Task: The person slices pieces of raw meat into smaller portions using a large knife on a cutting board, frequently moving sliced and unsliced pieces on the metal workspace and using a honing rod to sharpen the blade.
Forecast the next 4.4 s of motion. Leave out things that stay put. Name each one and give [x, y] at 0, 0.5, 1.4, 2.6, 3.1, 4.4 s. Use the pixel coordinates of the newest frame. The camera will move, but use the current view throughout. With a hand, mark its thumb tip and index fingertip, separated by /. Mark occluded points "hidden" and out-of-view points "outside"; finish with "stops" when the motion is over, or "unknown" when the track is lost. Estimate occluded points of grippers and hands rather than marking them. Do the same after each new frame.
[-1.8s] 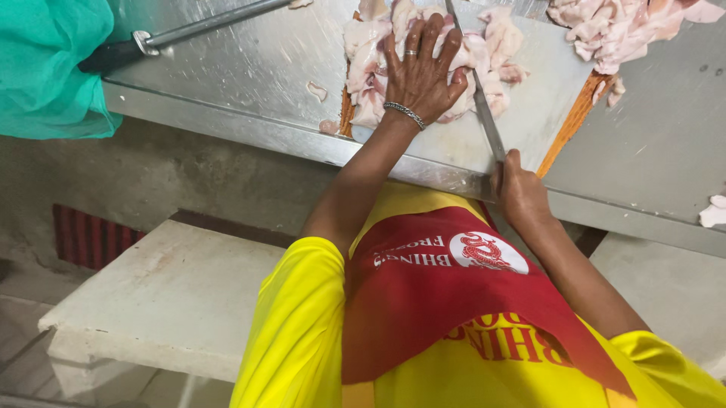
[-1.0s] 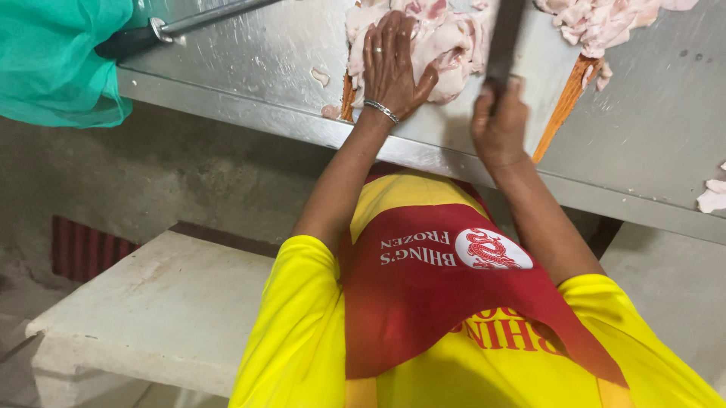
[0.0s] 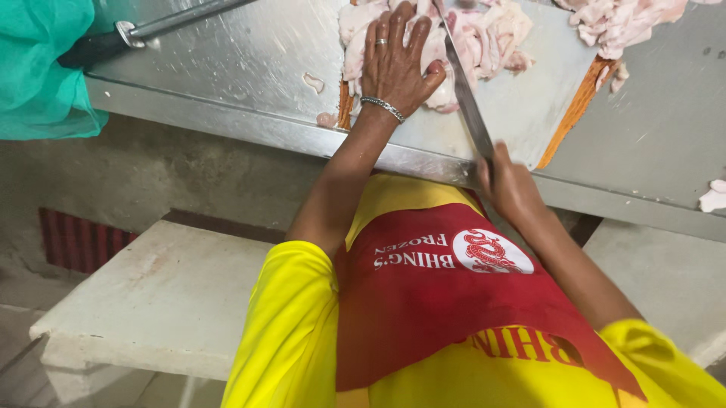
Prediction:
large knife: [472, 116] [465, 89] [491, 72] [495, 162] [489, 156] [492, 132]
batch of raw meat pieces: [440, 48] [440, 47] [436, 33] [441, 46] [448, 50] [461, 48]
left hand: [434, 66]/[422, 17] [439, 64]/[421, 19] [436, 64]/[426, 25] [385, 10]/outside [409, 18]/outside [304, 37]/[299, 21]
right hand: [482, 164]/[495, 149] [471, 129]/[486, 108] [497, 128]/[511, 126] [527, 217]/[538, 215] [523, 211]/[532, 212] [517, 198]/[525, 203]

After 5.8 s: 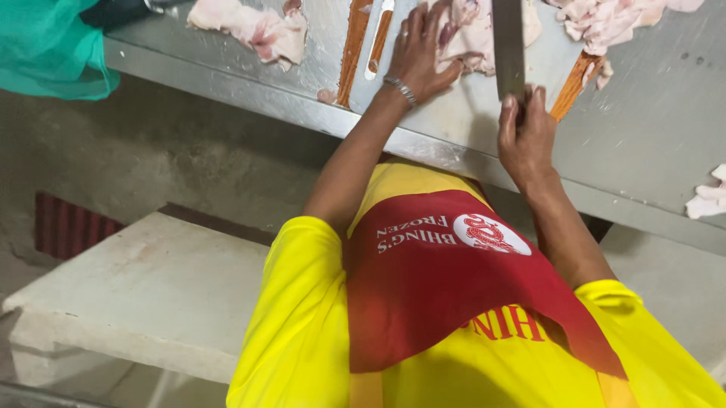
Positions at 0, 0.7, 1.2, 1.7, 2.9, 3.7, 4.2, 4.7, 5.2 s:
large knife: [510, 57] [481, 94] [468, 76] [458, 59] [565, 85] outside [508, 66] [482, 34] [521, 19]
batch of raw meat pieces: [482, 32] [481, 24] [484, 31] [476, 35] [455, 25] [457, 11] [445, 2] [452, 12] [439, 35]
left hand: [461, 66]/outside [459, 65]/[434, 3] [449, 65]/[439, 16] [442, 60]/[431, 15] [503, 35]/outside [448, 59]/[407, 6] [468, 39]/outside [466, 34]/outside [403, 57]/[377, 34]
right hand: [510, 98]/[519, 96] [495, 150]/[509, 131] [474, 124]/[488, 97] [461, 94]/[475, 81] [557, 156]/[564, 160] [563, 42]/[576, 30] [544, 121]/[554, 100] [510, 82]/[519, 62] [519, 59]/[527, 63]

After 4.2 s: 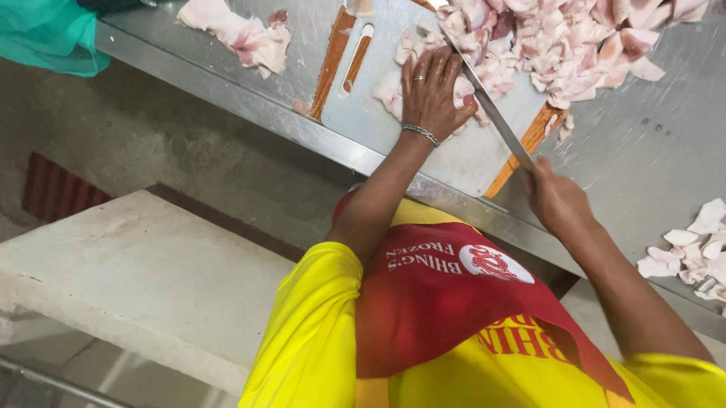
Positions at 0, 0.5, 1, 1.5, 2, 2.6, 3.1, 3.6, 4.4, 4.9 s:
large knife: [501, 125] [482, 93] [521, 92] [439, 129] [418, 110] [437, 157] [495, 47] [566, 37] [689, 20] [630, 28]
batch of raw meat pieces: [454, 62] [459, 71] [447, 92] [448, 94] [442, 87] [453, 97] outside outside hidden hidden
heap of sliced raw meat: [590, 43] [590, 43] [590, 43] [590, 43] [590, 43] [590, 43] outside outside hidden hidden
left hand: [470, 96]/[456, 52] [468, 90]/[454, 46] [408, 103]/[387, 79] [412, 122]/[392, 94] [409, 128]/[404, 109] [360, 155]/[344, 146] [437, 131]/[430, 108] [446, 89]/[436, 66] outside outside
right hand: [528, 181]/[539, 163] [502, 141]/[512, 124] [515, 127]/[522, 131] [476, 172]/[478, 162] [442, 143]/[453, 132] [480, 196]/[490, 195] [531, 83]/[549, 86] outside outside [607, 53]/[594, 69]

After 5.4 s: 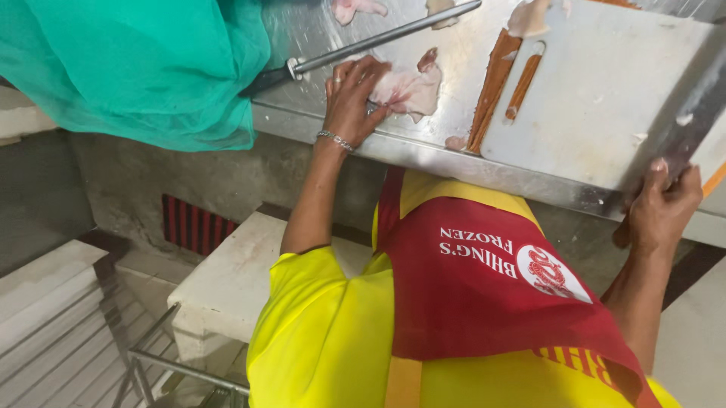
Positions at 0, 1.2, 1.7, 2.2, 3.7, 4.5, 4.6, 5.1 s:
large knife: [683, 127] [646, 154] [595, 133] [598, 138] [606, 149] [588, 142] [588, 143] [579, 135]
long slab of raw pink meat: [395, 88] [551, 77] [580, 83] [588, 89] [608, 98] [576, 92] [576, 94] [570, 93]
left hand: [388, 114]/[385, 70] [526, 103]/[525, 83] [526, 97]/[523, 90] [529, 100]/[524, 96] [503, 96]/[489, 107] [518, 101]/[512, 105] [517, 101]/[511, 109] [512, 104]/[503, 114]
right hand: [658, 163]/[655, 172] [649, 196]/[648, 191] [614, 157]/[618, 125] [618, 169]/[623, 141] [644, 183]/[640, 155] [639, 183]/[629, 158] [640, 184]/[630, 158] [625, 171]/[616, 144]

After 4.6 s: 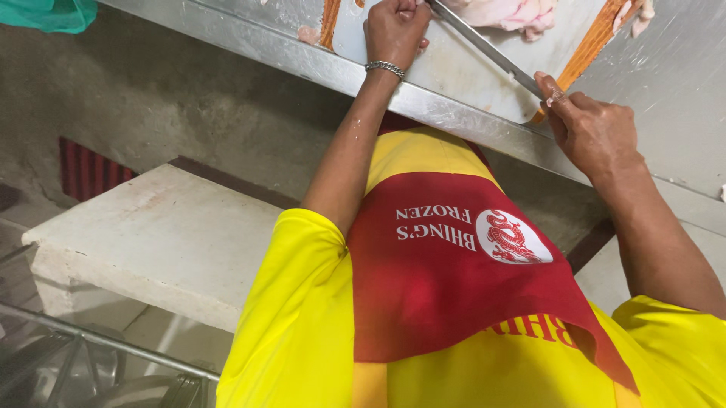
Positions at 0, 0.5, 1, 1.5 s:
large knife: [499, 59] [489, 47] [486, 51] [476, 49]
long slab of raw pink meat: [499, 12] [495, 15] [493, 23] [475, 25]
left hand: [425, 3]/[420, 16] [423, 10]/[413, 23] [424, 11]/[419, 23] [400, 5]/[396, 24]
right hand: [548, 108]/[539, 76] [533, 91]/[524, 57] [524, 90]/[516, 58] [517, 88]/[496, 49]

